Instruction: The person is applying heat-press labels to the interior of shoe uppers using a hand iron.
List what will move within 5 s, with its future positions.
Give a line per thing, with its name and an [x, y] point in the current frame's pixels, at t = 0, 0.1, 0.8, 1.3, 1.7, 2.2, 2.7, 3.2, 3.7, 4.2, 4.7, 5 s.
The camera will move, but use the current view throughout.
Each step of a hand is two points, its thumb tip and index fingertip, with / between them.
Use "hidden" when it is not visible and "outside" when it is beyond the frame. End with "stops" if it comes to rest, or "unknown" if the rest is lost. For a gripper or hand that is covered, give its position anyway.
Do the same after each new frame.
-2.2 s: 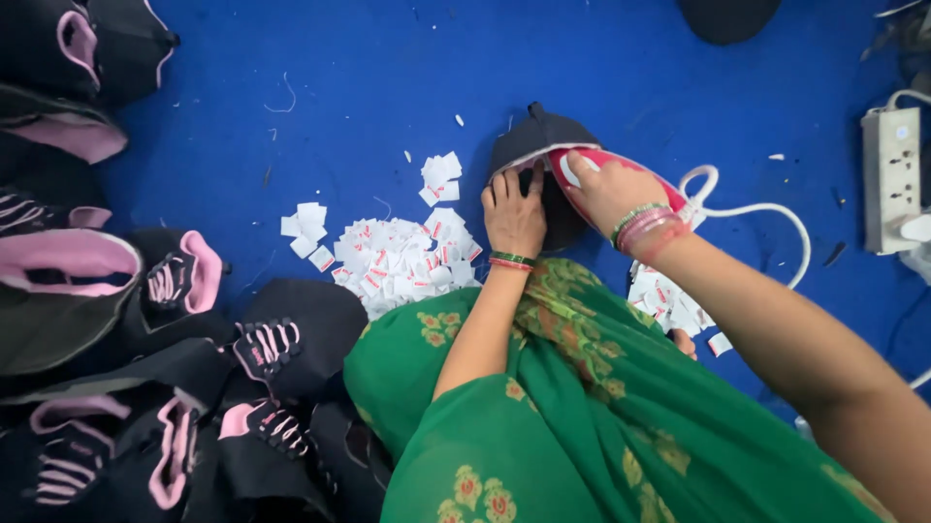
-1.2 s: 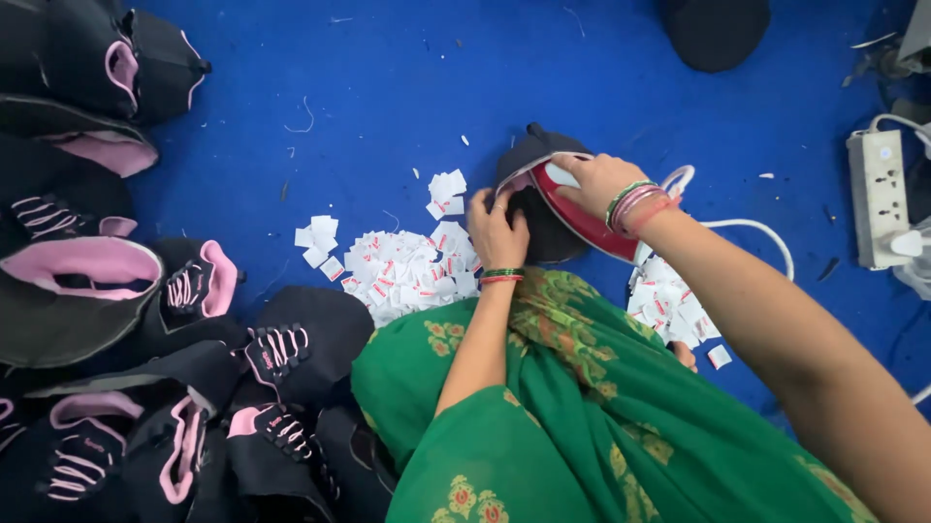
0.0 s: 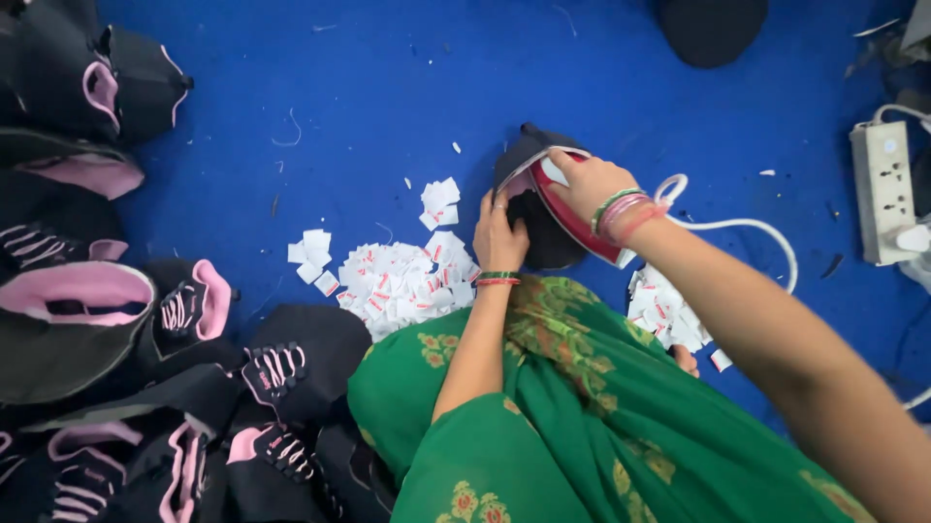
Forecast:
red and white electric iron: [589, 208] [597, 219] [678, 299] [691, 177] [686, 174] [692, 144] stops
black shoe upper with pink lining: [541, 196] [544, 195] [522, 248] hidden hidden hidden hidden hidden hidden hidden hidden hidden
black shoe upper with pink lining: [183, 307] [183, 307] [183, 307] [183, 307] [106, 314] [526, 241] [547, 212] [552, 209] [556, 205] stops
small white label: hidden hidden hidden hidden hidden hidden hidden hidden hidden [553, 173] [553, 193] [549, 192]
left hand: [518, 218]/[505, 184] [520, 217]/[505, 181] [504, 219]/[503, 204] [369, 179]/[339, 120] [155, 320]/[104, 314] [482, 209]/[478, 172] [504, 198]/[509, 186] [421, 235]/[426, 223] [449, 249]/[448, 248] [542, 179]/[553, 174] [546, 182]/[551, 182] [542, 194]/[550, 185]
right hand: [555, 189]/[556, 154] [569, 209]/[564, 174] [640, 262]/[633, 233] [736, 146]/[718, 164] [723, 175]/[740, 168] [573, 261]/[576, 224] [578, 245]/[609, 184] [566, 259]/[551, 199] [567, 254]/[557, 195] [564, 253]/[563, 204] [562, 255]/[565, 195] [563, 254]/[557, 189]

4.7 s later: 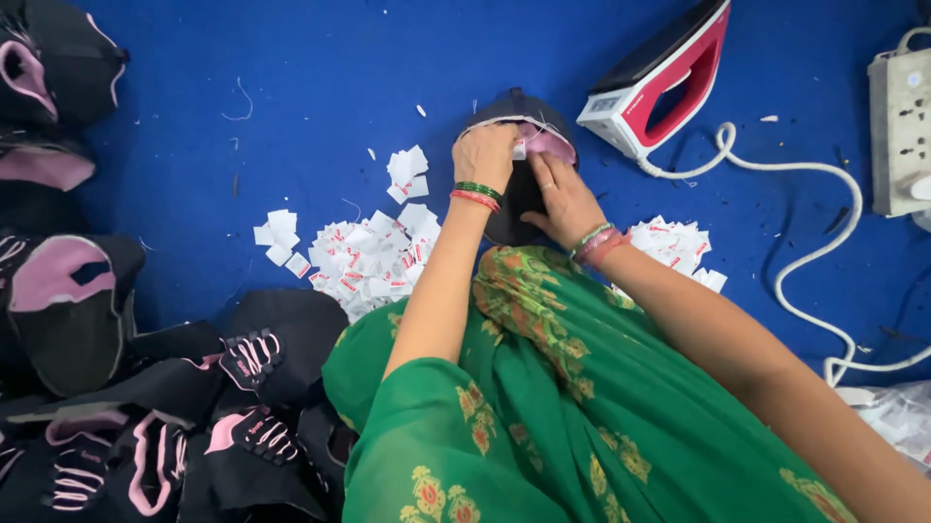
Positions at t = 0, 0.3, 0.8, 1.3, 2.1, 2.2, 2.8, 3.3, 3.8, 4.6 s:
red and white electric iron: [659, 84] [659, 84] [659, 84] [672, 71] [598, 182] [600, 183] [596, 183] [588, 176] [602, 179] [584, 172]
black shoe upper with pink lining: [521, 164] [518, 159] [516, 159] [528, 153] [539, 158] [543, 156] [540, 155] [541, 155] [558, 151] [546, 147]
left hand: [512, 136]/[517, 137] [505, 150]/[514, 140] [499, 179]/[506, 145] [506, 177]/[512, 137] [517, 180]/[528, 142] [517, 179]/[529, 140] [517, 179]/[522, 141] [519, 182]/[525, 144] [519, 206]/[522, 169] [518, 192]/[509, 141]
right hand: [526, 218]/[529, 151] [528, 217]/[522, 145] [536, 202]/[521, 140] [713, 77]/[752, 57] [566, 186]/[572, 144] [562, 173]/[571, 133] [558, 172]/[567, 135] [551, 163]/[555, 124] [573, 172]/[574, 133] [559, 170]/[558, 131]

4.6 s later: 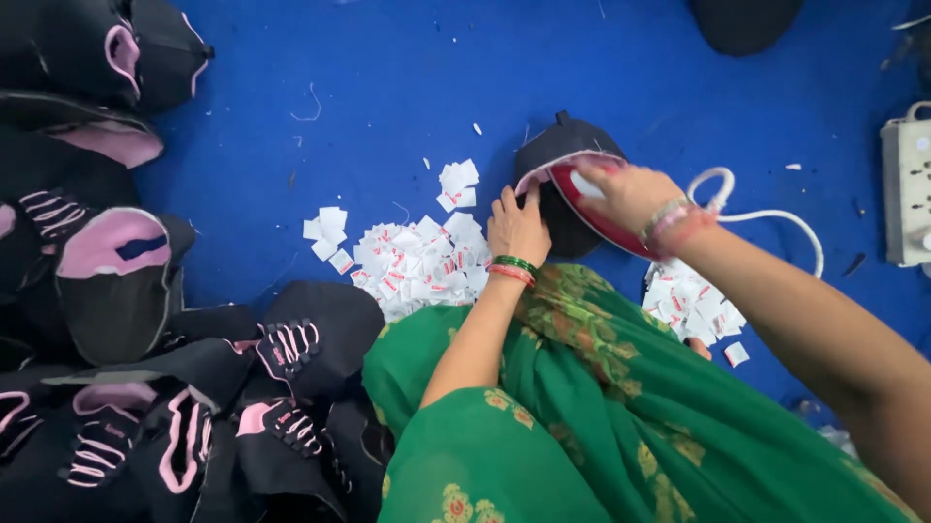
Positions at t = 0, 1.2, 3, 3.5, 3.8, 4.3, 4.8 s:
red and white electric iron: [614, 206] [617, 219] [735, 182] stops
black shoe upper with pink lining: hidden hidden hidden [16, 275] outside [543, 236] [595, 219]
black shoe upper with pink lining: [115, 283] [115, 283] [174, 248] [198, 249] [291, 233] stops
left hand: [540, 223]/[533, 177] [525, 210]/[529, 176] [67, 207]/[46, 201] [113, 279]/[67, 289] outside [611, 312]/[603, 279] [552, 278]/[554, 236]

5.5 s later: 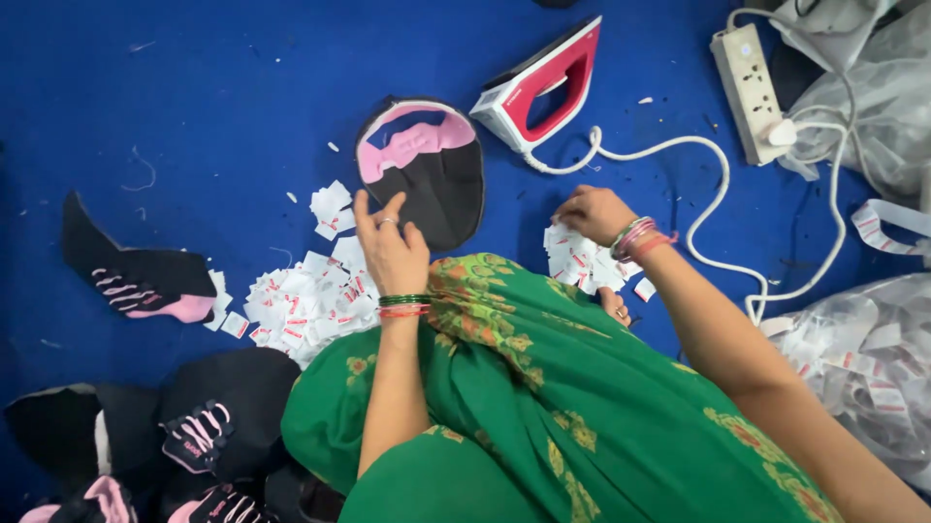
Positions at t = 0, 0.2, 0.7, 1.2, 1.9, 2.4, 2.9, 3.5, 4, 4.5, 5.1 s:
red and white electric iron: [541, 90] [541, 90] [541, 90] [541, 90] [541, 90] [541, 90] [541, 90] [541, 90] [541, 90] [517, 127] hidden
black shoe upper with pink lining: [422, 171] [419, 164] [434, 162] [430, 184] [427, 188] [424, 194] [430, 194] [426, 190] [422, 194] [394, 216] [395, 223]
small white label: hidden [562, 196] [417, 199] [420, 172] [428, 180] [423, 177] [427, 178] [420, 176] [419, 176] [424, 180] [429, 185]
left hand: [409, 227]/[400, 196] [442, 219]/[442, 194] [407, 197]/[411, 187] [408, 168]/[412, 160] [417, 189]/[418, 177] [419, 212]/[421, 180] [421, 214]/[418, 185] [421, 215]/[412, 182] [418, 217]/[411, 182] [395, 233]/[383, 203] [400, 248]/[398, 223]
right hand: [567, 222]/[558, 217] [567, 198]/[558, 196] [462, 189]/[449, 151] [460, 225]/[442, 188] [458, 223]/[432, 183] [457, 225]/[433, 181] [464, 205]/[433, 178] [455, 207]/[426, 177] [454, 212]/[425, 177] [507, 127]/[512, 120] unknown

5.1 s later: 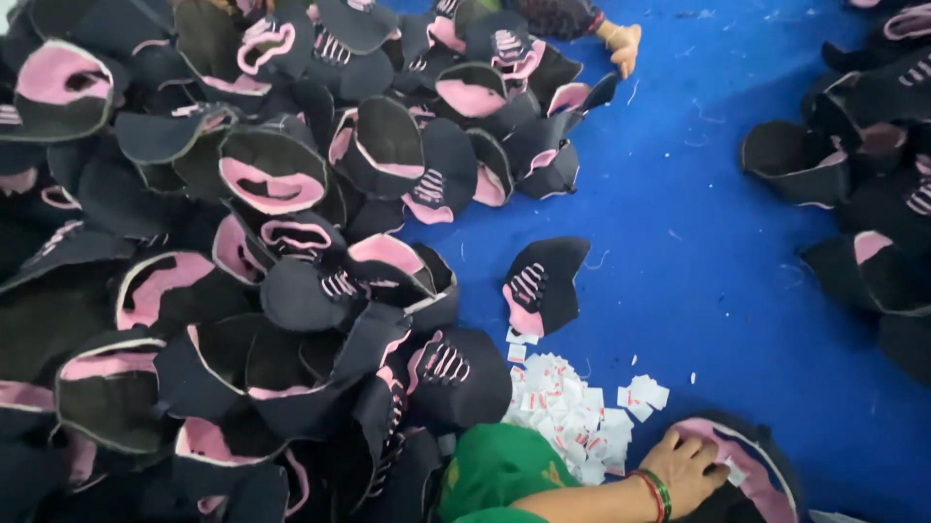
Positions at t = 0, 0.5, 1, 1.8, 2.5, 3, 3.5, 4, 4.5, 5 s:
black shoe upper with pink lining: [732, 468] [740, 471] [765, 501] [775, 513] [776, 503] [785, 499] [803, 499] [812, 505] [812, 505] [822, 504]
left hand: [707, 482]/[722, 468] [719, 476]/[733, 467] [754, 486]/[760, 476] [747, 506]/[776, 491] [755, 510]/[783, 482] [756, 520]/[784, 497] [746, 509]/[785, 449] [751, 507]/[782, 463] [753, 507]/[786, 467] [757, 500]/[786, 465]

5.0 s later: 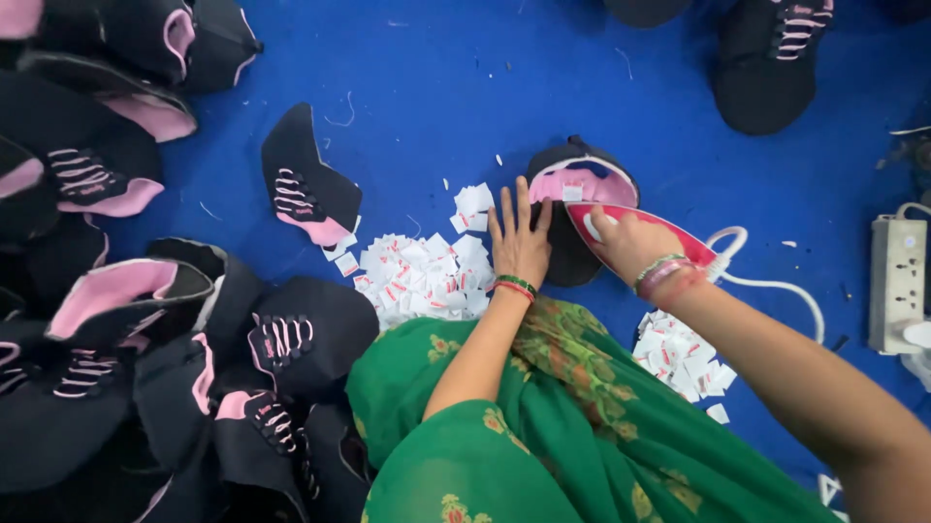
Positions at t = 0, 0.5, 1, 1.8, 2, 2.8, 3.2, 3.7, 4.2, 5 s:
red and white electric iron: [637, 243] [611, 225] [612, 227] [620, 232] [634, 264] [614, 236] [681, 288] [671, 192] [708, 197] [708, 197]
black shoe upper with pink lining: [579, 208] [569, 210] [572, 209] [572, 213] [577, 210] [577, 215] [573, 221] [545, 224] [551, 217] [537, 255]
left hand: [542, 238]/[546, 196] [536, 227]/[541, 196] [543, 236]/[551, 199] [545, 238]/[554, 203] [544, 237]/[556, 205] [544, 245]/[564, 206] [537, 229]/[553, 197] [552, 242]/[556, 212] [520, 237]/[520, 198] [428, 188]/[422, 166]
right hand: [591, 241]/[599, 212] [578, 201]/[592, 174] [588, 203]/[604, 176] [593, 208]/[609, 187] [604, 240]/[615, 212] [584, 218]/[598, 193] [644, 260]/[654, 228] [713, 160]/[698, 165] [620, 202]/[614, 189] [563, 238]/[558, 194]

